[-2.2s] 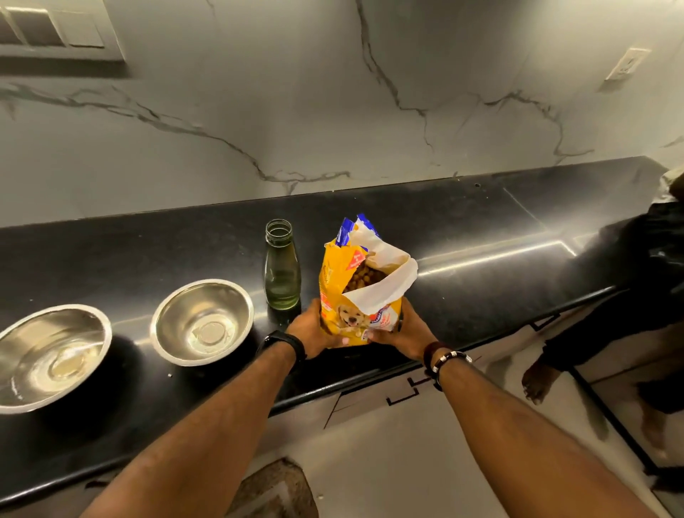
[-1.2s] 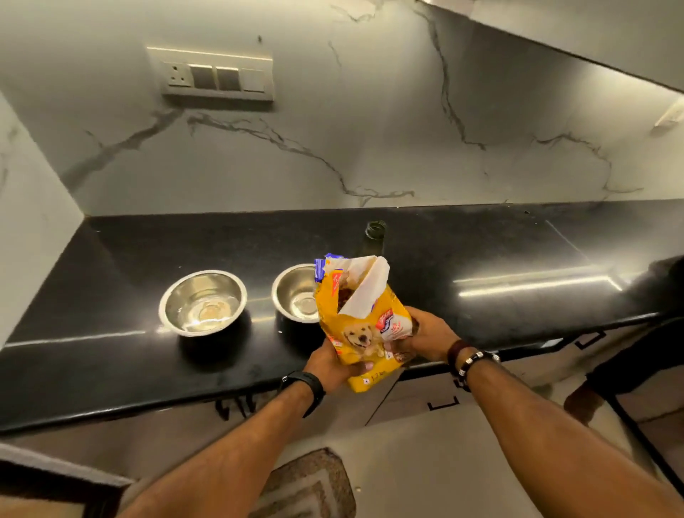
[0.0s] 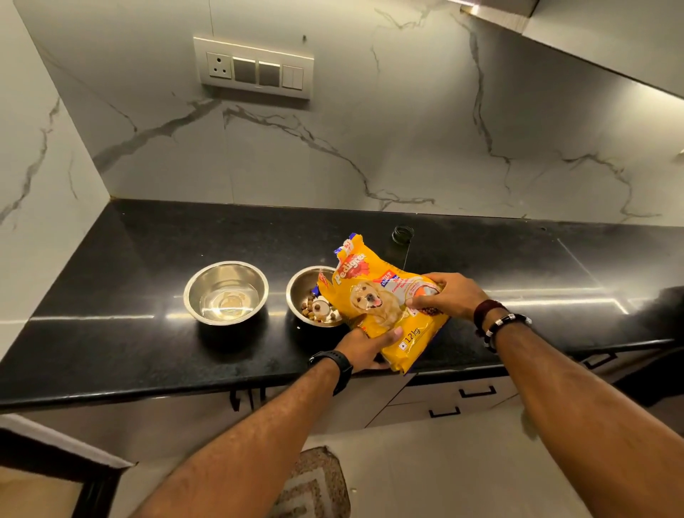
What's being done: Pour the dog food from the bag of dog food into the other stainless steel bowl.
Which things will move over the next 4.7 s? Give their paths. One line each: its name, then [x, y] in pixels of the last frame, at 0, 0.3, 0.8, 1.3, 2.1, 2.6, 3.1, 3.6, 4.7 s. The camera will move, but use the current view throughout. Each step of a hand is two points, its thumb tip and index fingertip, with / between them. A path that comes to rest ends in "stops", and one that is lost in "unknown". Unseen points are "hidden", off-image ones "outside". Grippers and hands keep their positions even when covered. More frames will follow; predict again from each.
yellow dog food bag: [381, 302] [375, 305] [370, 308] [372, 311] [372, 306] [389, 312] [422, 312] [482, 289] [484, 259]
left hand: [407, 334]/[396, 320] [402, 327]/[390, 319] [394, 328]/[384, 319] [398, 328]/[387, 319] [394, 330]/[382, 319] [400, 346]/[387, 323] [394, 359]/[382, 325] [420, 342]/[412, 322] [436, 324]/[433, 298]
right hand: [408, 299]/[416, 282] [406, 295]/[414, 277] [402, 293]/[412, 275] [403, 293]/[413, 275] [405, 295]/[413, 278] [411, 323]/[416, 303] [409, 350]/[413, 319] [441, 340]/[457, 316] [460, 328]/[476, 317]

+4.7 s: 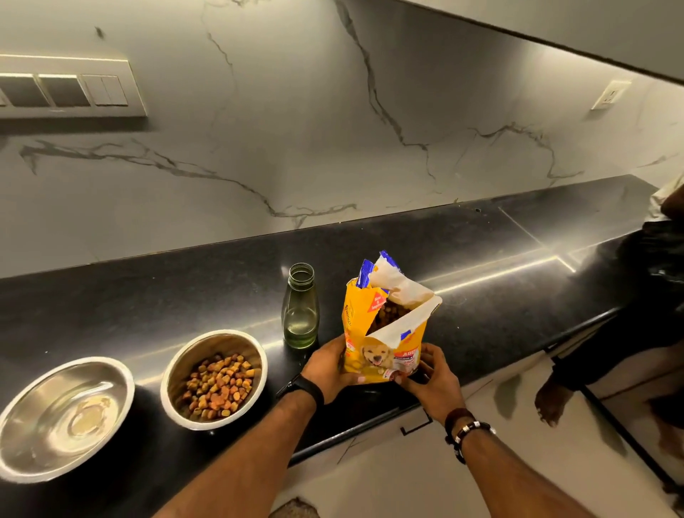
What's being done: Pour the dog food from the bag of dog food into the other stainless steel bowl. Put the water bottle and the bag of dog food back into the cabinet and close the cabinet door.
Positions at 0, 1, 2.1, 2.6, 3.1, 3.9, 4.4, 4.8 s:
yellow dog food bag: [386, 323] [362, 342] stops
green water bottle: [300, 308] [300, 308] [177, 230] hidden hidden outside outside outside
left hand: [367, 377]/[360, 339] [293, 325]/[275, 293] [191, 275]/[184, 218] outside unknown
right hand: [395, 377]/[414, 351] [295, 343]/[317, 309] [174, 262]/[221, 216] outside unknown

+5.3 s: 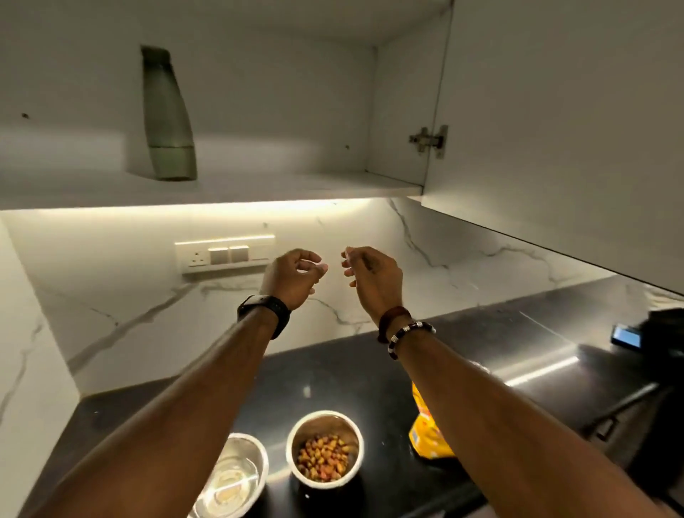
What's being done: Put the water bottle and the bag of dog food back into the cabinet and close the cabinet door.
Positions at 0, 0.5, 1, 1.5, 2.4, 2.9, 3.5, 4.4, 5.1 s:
yellow dog food bag: [430, 427] [430, 427] [447, 399] [445, 397] [404, 352] [350, 265] [290, 98] [297, 111] [308, 116]
left hand: [326, 265]/[320, 262] [413, 380]/[403, 371] [447, 440]/[421, 405] [449, 439]/[427, 412] [388, 394]/[382, 378] [320, 297]/[314, 289] [266, 142]/[263, 135] [268, 146]/[261, 141] [259, 150]/[244, 136]
right hand: [350, 251]/[344, 257] [453, 349]/[450, 352] [482, 403]/[486, 394] [459, 443]/[466, 401] [411, 395]/[424, 355] [357, 303]/[378, 259] [302, 148]/[325, 117] [289, 146]/[305, 127] [301, 150]/[317, 137]

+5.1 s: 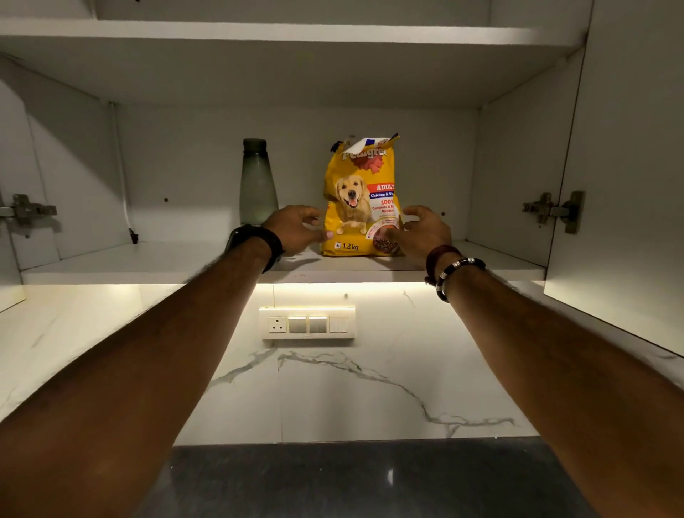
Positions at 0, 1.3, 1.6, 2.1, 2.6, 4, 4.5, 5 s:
cabinet door with WS 19 label: [7, 251] [7, 251] [7, 251] outside outside [120, 136] [135, 142] [138, 147]
cabinet door with task sheet: [628, 171] [628, 171] [628, 171] [628, 171] [628, 171] [471, 137] [465, 134] [457, 139]
right hand: [382, 226]/[403, 211] [656, 193]/[609, 204] unknown

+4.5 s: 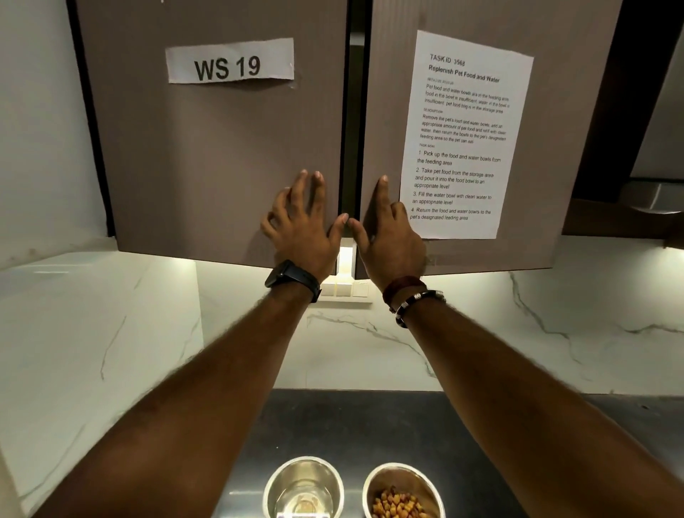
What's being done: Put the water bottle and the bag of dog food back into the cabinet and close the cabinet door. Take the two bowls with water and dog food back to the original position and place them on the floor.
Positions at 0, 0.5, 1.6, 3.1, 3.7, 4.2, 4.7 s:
stainless steel water bowl: [303, 491] [303, 491] [303, 491] [303, 491] [299, 499] [297, 502] outside
stainless steel food bowl: [403, 496] [403, 496] [403, 496] [403, 496] [401, 506] [395, 501] [352, 489]
cabinet door with WS 19 label: [219, 128] [231, 134] [227, 144] [239, 243] hidden hidden hidden
cabinet door with task sheet: [481, 133] [474, 140] [470, 150] [449, 248] hidden hidden hidden
left hand: [345, 216]/[314, 178] [345, 212]/[317, 181] [342, 217]/[323, 185] [294, 481]/[290, 494] [288, 512]/outside outside outside
right hand: [351, 216]/[391, 178] [352, 212]/[379, 179] [355, 220]/[368, 185] [415, 467]/[412, 473] outside outside [381, 511]/outside

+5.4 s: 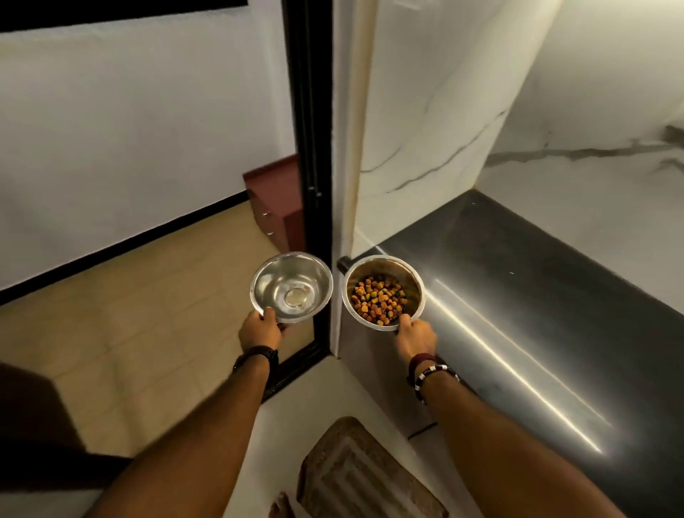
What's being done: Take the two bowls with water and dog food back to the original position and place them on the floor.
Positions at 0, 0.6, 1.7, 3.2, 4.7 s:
stainless steel water bowl: [292, 287] [166, 257] [87, 169] [145, 226] [172, 266]
stainless steel food bowl: [384, 292] [250, 250] [163, 153] [188, 212] [207, 250]
left hand: [270, 309]/[276, 317] [141, 279]/[150, 281] [70, 178]/[79, 185] [139, 231]/[142, 232] [166, 269]/[172, 274]
right hand: [406, 318]/[399, 331] [268, 267]/[266, 283] [175, 158]/[178, 170] [197, 214]/[197, 222] [213, 250]/[215, 259]

